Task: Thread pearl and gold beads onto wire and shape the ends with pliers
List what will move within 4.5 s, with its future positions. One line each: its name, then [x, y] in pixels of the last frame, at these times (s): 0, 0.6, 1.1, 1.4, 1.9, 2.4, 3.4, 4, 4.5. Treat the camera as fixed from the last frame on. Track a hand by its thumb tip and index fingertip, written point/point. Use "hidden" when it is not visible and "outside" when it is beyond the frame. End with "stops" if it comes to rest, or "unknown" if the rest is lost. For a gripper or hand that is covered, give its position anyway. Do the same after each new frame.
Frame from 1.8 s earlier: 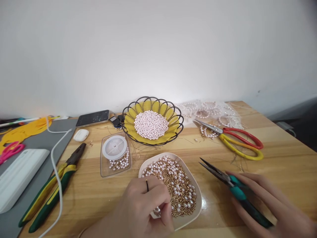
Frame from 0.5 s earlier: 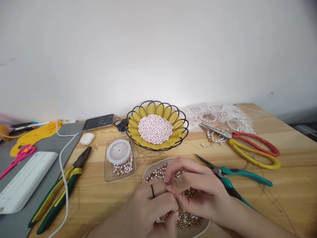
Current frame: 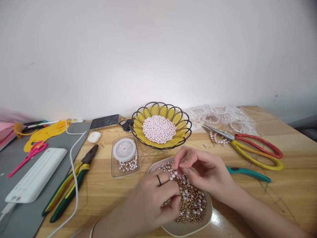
wire strand of pearl and gold beads: [172, 175] [172, 169] [173, 167] [173, 169] [162, 181] [174, 186] [179, 191] stops
white power bank: [38, 173] [38, 173] [38, 173] [38, 173] [38, 173] [38, 173] [37, 176] [3, 177] [25, 174]
left hand: [172, 192]/[174, 205] [175, 188]/[175, 196] [173, 187]/[173, 195] [168, 182]/[164, 192] [173, 186]/[176, 178] [175, 188]/[175, 193] [40, 180]/[32, 173] outside/[22, 162] [17, 180]/[35, 166]
right hand: [181, 170]/[187, 177] [182, 161]/[188, 166] [186, 160]/[189, 164] [188, 163]/[193, 167] [185, 174]/[195, 181] [191, 177]/[201, 182] [193, 156]/[197, 164] [193, 156]/[199, 162] [192, 156]/[199, 160]

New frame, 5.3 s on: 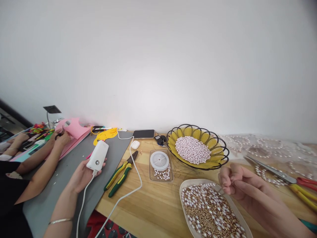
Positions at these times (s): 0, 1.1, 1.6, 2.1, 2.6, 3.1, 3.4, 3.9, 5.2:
wire strand of pearl and gold beads: [216, 205] [214, 207] [219, 208] [220, 206] [211, 195] [204, 195] [192, 197] [195, 190] [189, 191]
white power bank: [98, 156] [106, 161] stops
left hand: [95, 161]/[101, 154] [104, 170]/[105, 160] [131, 170]/[131, 154] [223, 188]/[218, 191] [201, 180]/[203, 185] [200, 185]/[205, 186] [196, 183]/[199, 186] [198, 179]/[199, 178] [203, 182]/[203, 180]
right hand: [229, 178]/[236, 183] [234, 178]/[237, 184] [233, 180]/[237, 187] [228, 184]/[233, 192] [227, 173]/[224, 179] [212, 179]/[213, 187] [209, 188]/[199, 189] [213, 215]/[208, 228] outside

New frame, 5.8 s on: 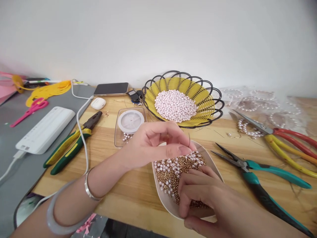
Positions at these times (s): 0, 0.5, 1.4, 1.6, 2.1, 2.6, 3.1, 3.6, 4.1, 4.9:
wire strand of pearl and gold beads: [171, 165] [175, 165] [170, 163] [171, 162] [172, 162] [172, 162] [184, 170] [186, 169] [186, 176] [178, 164]
left hand: [191, 153]/[194, 154] [197, 150]/[195, 152] [208, 174]/[187, 171] [206, 178]/[185, 172] [202, 172]/[184, 171] [201, 171]/[183, 170] [197, 163]/[179, 165] [201, 162]/[185, 166] [198, 151]/[194, 162] [186, 158]/[182, 166]
right hand: [191, 214]/[190, 223] [196, 170]/[205, 176] [221, 153]/[216, 155] [220, 152]/[216, 155] [220, 153]/[218, 155] [219, 158]/[216, 158] [208, 157]/[212, 157] [212, 156]/[213, 158] [220, 142]/[218, 152] [199, 156]/[201, 165]

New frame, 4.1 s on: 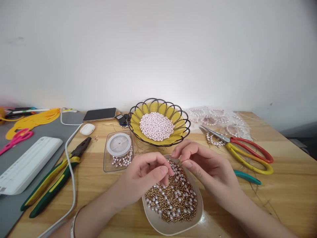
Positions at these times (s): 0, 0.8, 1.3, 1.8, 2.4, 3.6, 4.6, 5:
wire strand of pearl and gold beads: [163, 192] [160, 182] [165, 183] [170, 176] [171, 175] [169, 175] [169, 168] [170, 168]
left hand: [171, 168]/[170, 178] [166, 175]/[163, 183] [167, 174]/[158, 187] [164, 177]/[162, 187] [165, 174]/[168, 187] [163, 170]/[168, 179] [165, 169]/[169, 178] [163, 168]/[166, 179]
right hand: [182, 160]/[183, 167] [174, 172]/[175, 180] [174, 173]/[176, 180] [176, 177]/[192, 193] [175, 179]/[192, 199] [171, 180]/[194, 196] [178, 165]/[178, 176] [178, 163]/[173, 169]

